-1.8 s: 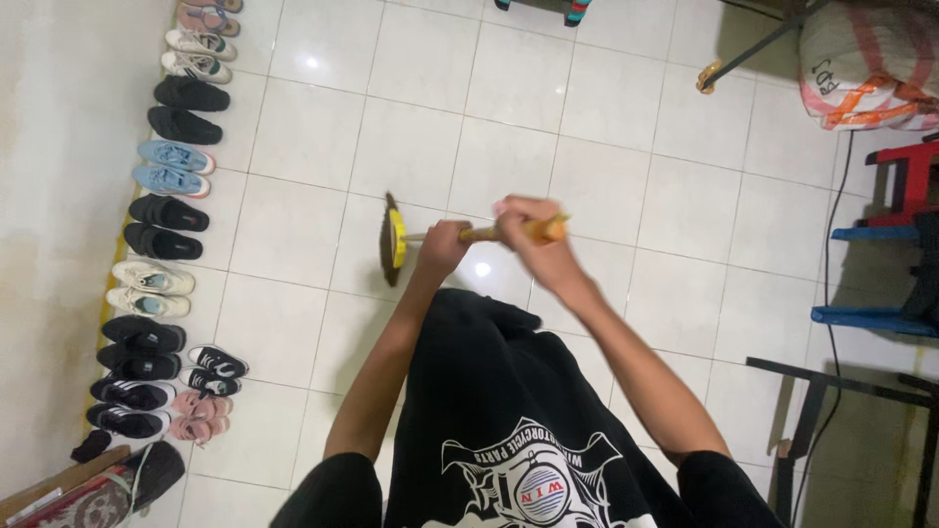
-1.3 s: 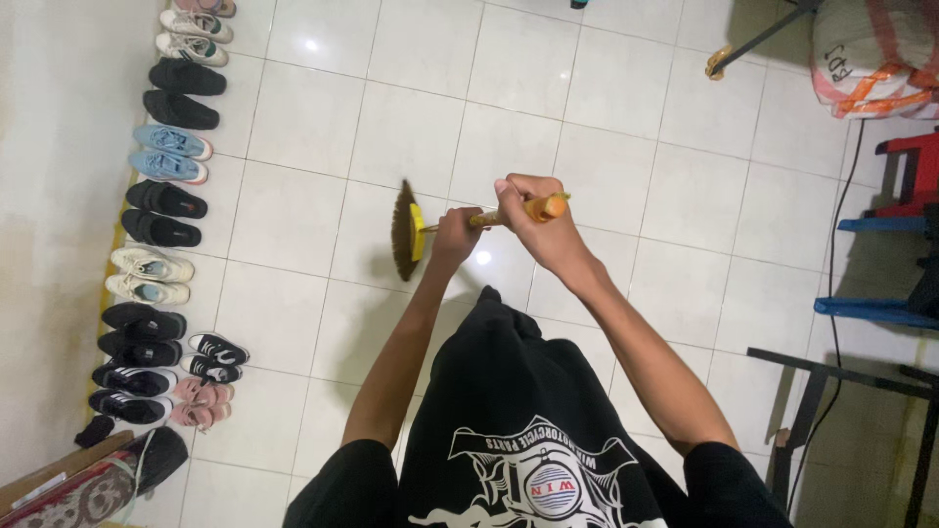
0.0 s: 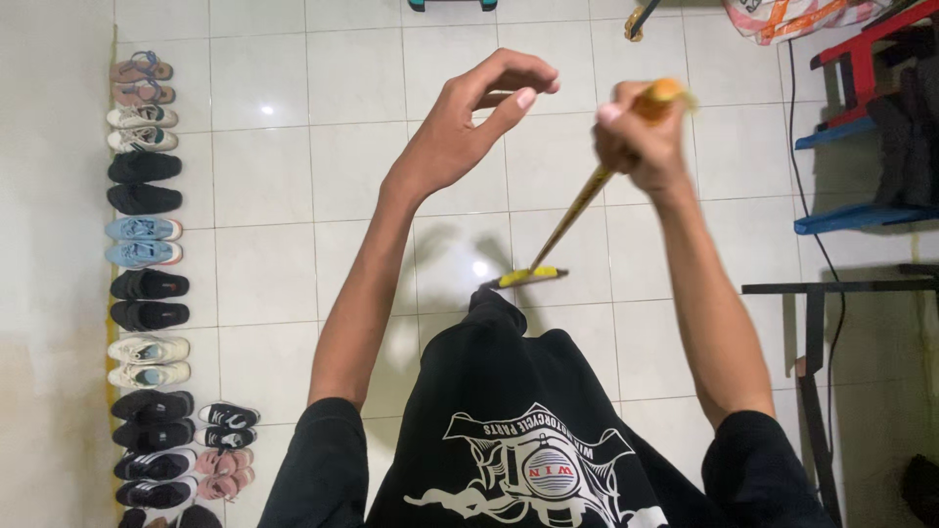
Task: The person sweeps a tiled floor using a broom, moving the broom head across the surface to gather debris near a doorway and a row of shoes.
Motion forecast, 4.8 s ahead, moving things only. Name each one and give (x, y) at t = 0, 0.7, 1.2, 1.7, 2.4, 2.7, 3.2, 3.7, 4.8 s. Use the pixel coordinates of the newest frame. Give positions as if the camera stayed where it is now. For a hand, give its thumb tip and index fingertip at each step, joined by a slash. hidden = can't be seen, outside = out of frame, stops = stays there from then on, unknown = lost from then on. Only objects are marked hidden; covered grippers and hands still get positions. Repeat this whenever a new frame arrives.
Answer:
broom with yellow head and orange handle: (572, 214) (582, 202) (611, 150) (613, 212) (537, 205) (581, 189) (749, 159) (788, 152) (851, 162)
left hand: (528, 97)/(547, 78) (677, 146)/(658, 149) (702, 126)/(687, 124) (697, 163)/(643, 173) (584, 151)/(553, 188) (567, 147)/(563, 193) (740, 137)/(740, 155) (815, 130)/(809, 147) outside/(929, 114)
right hand: (604, 108)/(635, 132) (574, 175)/(563, 166) (557, 156)/(562, 152) (572, 211)/(571, 190) (519, 205)/(516, 214) (562, 210)/(566, 205) (713, 177)/(714, 168) (735, 177)/(734, 170) (773, 192)/(768, 193)

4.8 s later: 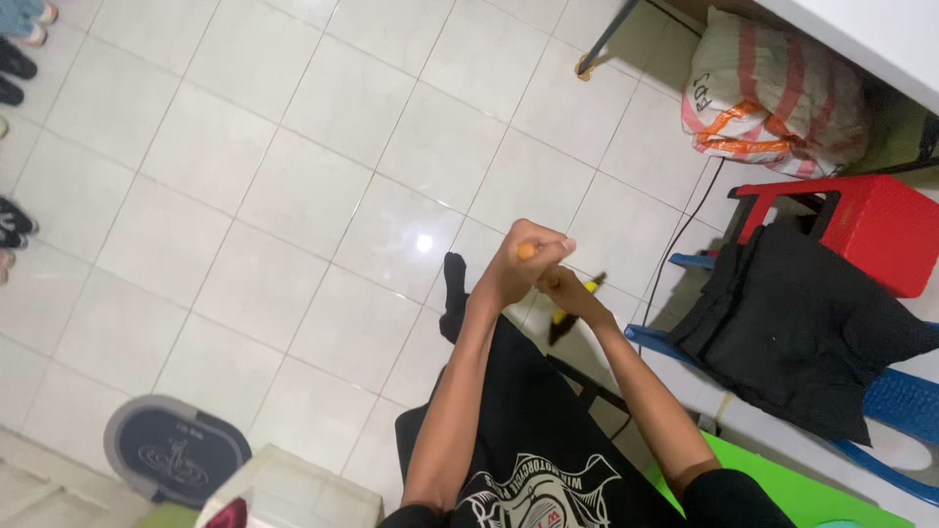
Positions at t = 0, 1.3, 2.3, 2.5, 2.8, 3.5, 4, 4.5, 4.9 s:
broom with yellow head and orange handle: (552, 282) (680, 219) (665, 191) (641, 188) (606, 201) (647, 198) (593, 191) (557, 172) (547, 187)
left hand: (569, 237)/(532, 263) (691, 199)/(676, 235) (706, 177)/(687, 226) (641, 187)/(638, 229) (627, 177)/(624, 222) (629, 154)/(623, 201) (594, 154)/(584, 207) (547, 106)/(529, 160) (527, 141)/(504, 184)
right hand: (534, 280)/(536, 279) (648, 224)/(639, 220) (621, 196)/(615, 181) (606, 191)/(608, 184) (576, 208)/(576, 205) (617, 210)/(618, 201) (571, 207)/(569, 201) (549, 196)/(552, 188) (545, 201)/(549, 196)

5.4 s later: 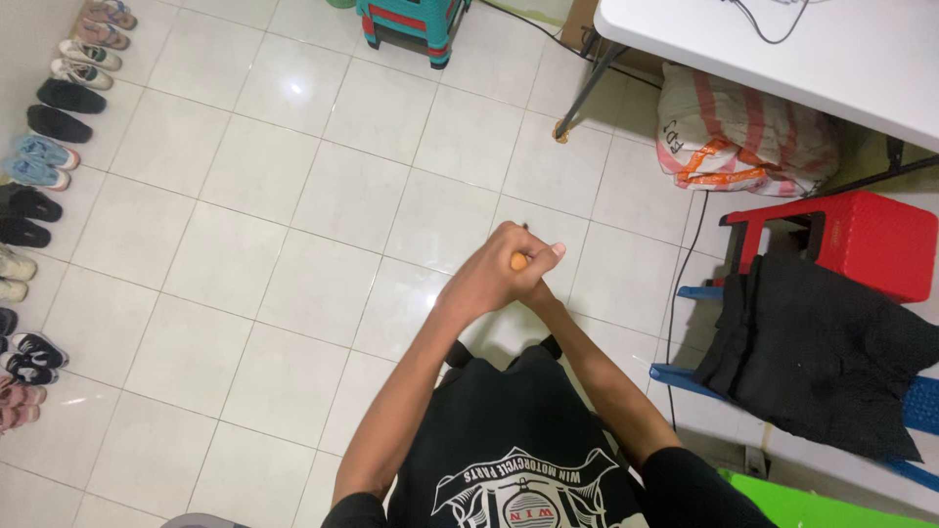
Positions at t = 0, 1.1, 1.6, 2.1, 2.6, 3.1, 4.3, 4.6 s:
broom with yellow head and orange handle: (521, 263) (501, 226) (512, 209) (510, 213) (454, 186) (490, 215) (324, 223) (336, 235)
left hand: (563, 248)/(515, 275) (539, 196)/(488, 231) (482, 157)/(460, 205) (486, 162)/(482, 206) (467, 112)/(450, 173) (464, 164)/(459, 214) (229, 173)/(225, 218) (264, 184)/(247, 218)
right hand: (495, 262)/(491, 259) (473, 230)/(467, 227) (509, 230)/(512, 224) (504, 229)/(506, 219) (458, 210)/(455, 207) (491, 229)/(493, 231) (364, 239)/(367, 236) (381, 253)/(381, 236)

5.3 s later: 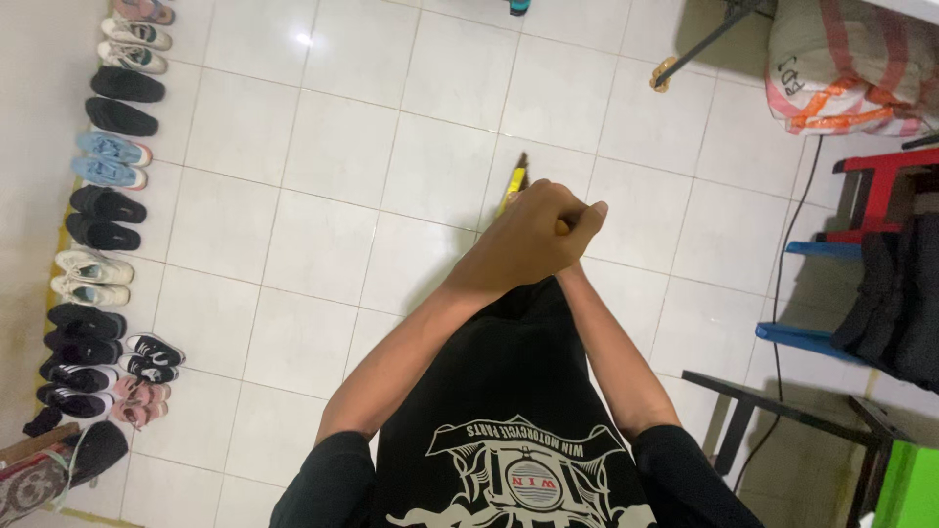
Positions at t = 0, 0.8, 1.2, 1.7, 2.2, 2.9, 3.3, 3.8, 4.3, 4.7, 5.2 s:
broom with yellow head and orange handle: (540, 210) (576, 208) (519, 215) (498, 229) (535, 236) (557, 204) (664, 157) (806, 142) (840, 153) (873, 154) (924, 166)
left hand: (604, 212)/(550, 248) (555, 215)/(549, 226) (519, 188)/(499, 232) (440, 168)/(409, 221) (589, 228)/(540, 269) (650, 148)/(580, 185) (762, 75)/(707, 146) (818, 103)/(800, 156) outside outside outside
right hand: (533, 210)/(526, 205) (570, 218)/(565, 209) (509, 228)/(505, 226) (491, 238)/(497, 232) (501, 244)/(497, 242) (531, 206)/(517, 205) (606, 176)/(603, 174) (756, 171)/(749, 159) (757, 181)/(750, 166) (774, 183)/(764, 178) (834, 193)/(826, 186)

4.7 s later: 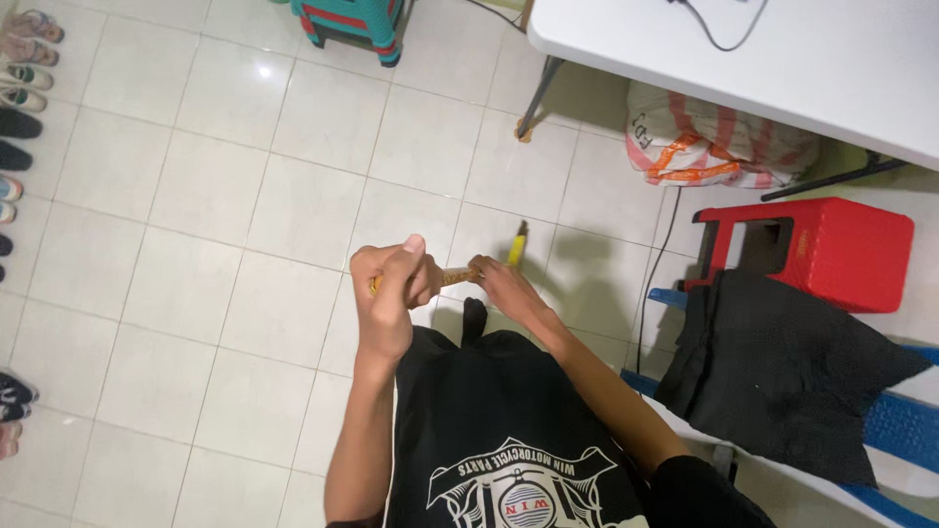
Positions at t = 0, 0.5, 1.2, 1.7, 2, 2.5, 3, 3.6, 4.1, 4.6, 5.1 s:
broom with yellow head and orange handle: (472, 274) (564, 279) (653, 222) (648, 190) (650, 183) (658, 169) (636, 174) (623, 177) (602, 170) (573, 204) (578, 197)
left hand: (409, 247)/(397, 305) (493, 288)/(488, 335) (591, 231)/(596, 266) (612, 173)/(619, 211) (645, 152)/(641, 200) (636, 168)/(647, 218) (622, 186)/(644, 220) (610, 177)/(630, 224) (604, 184)/(620, 221) (582, 195)/(604, 238) (545, 227)/(574, 267)
right hand: (472, 279)/(472, 272) (559, 285)/(558, 277) (642, 235)/(631, 227) (631, 214)/(619, 208) (619, 208)/(610, 203) (629, 192)/(620, 185) (608, 194)/(607, 184) (590, 199)/(585, 195) (575, 182)/(572, 175) (545, 229)/(539, 225) (547, 208)/(550, 209)

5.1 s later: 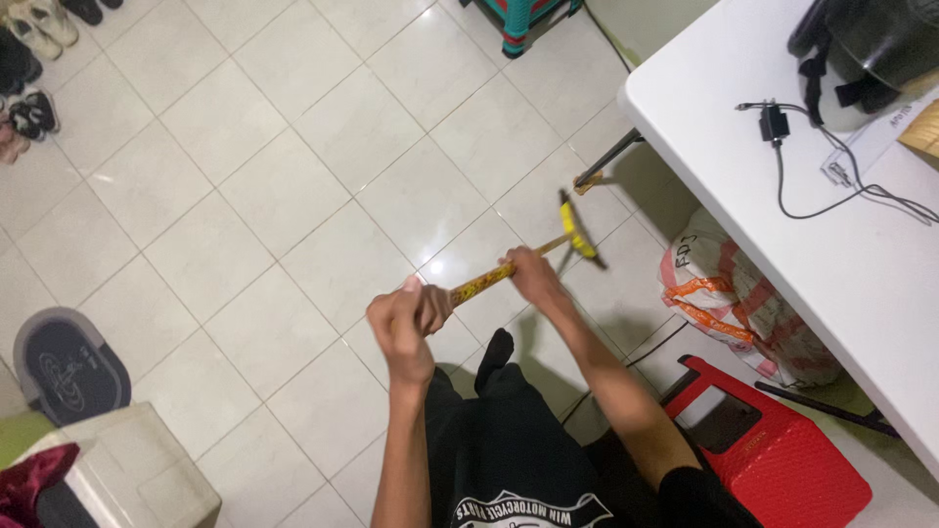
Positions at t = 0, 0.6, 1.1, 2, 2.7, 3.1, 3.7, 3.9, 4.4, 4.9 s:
broom with yellow head and orange handle: (511, 268) (439, 290) (455, 331) (527, 304) (429, 187) (437, 125) (448, 132) (437, 144) (416, 135) (442, 145)
left hand: (411, 277)/(420, 331) (333, 301)/(343, 356) (307, 332)/(317, 386) (488, 276)/(466, 325) (377, 93)/(362, 158) (347, 54)/(341, 115) (395, 91)/(394, 139) (374, 84)/(376, 138) (341, 70)/(349, 136) (382, 112)/(387, 161)
right hand: (502, 260)/(506, 263) (443, 294)/(444, 287) (464, 328)/(470, 327) (525, 298)/(527, 303) (446, 210)/(444, 215) (465, 152)/(461, 145) (459, 153)/(466, 160) (447, 159)/(450, 163) (431, 158)/(441, 161) (454, 163)/(458, 166)

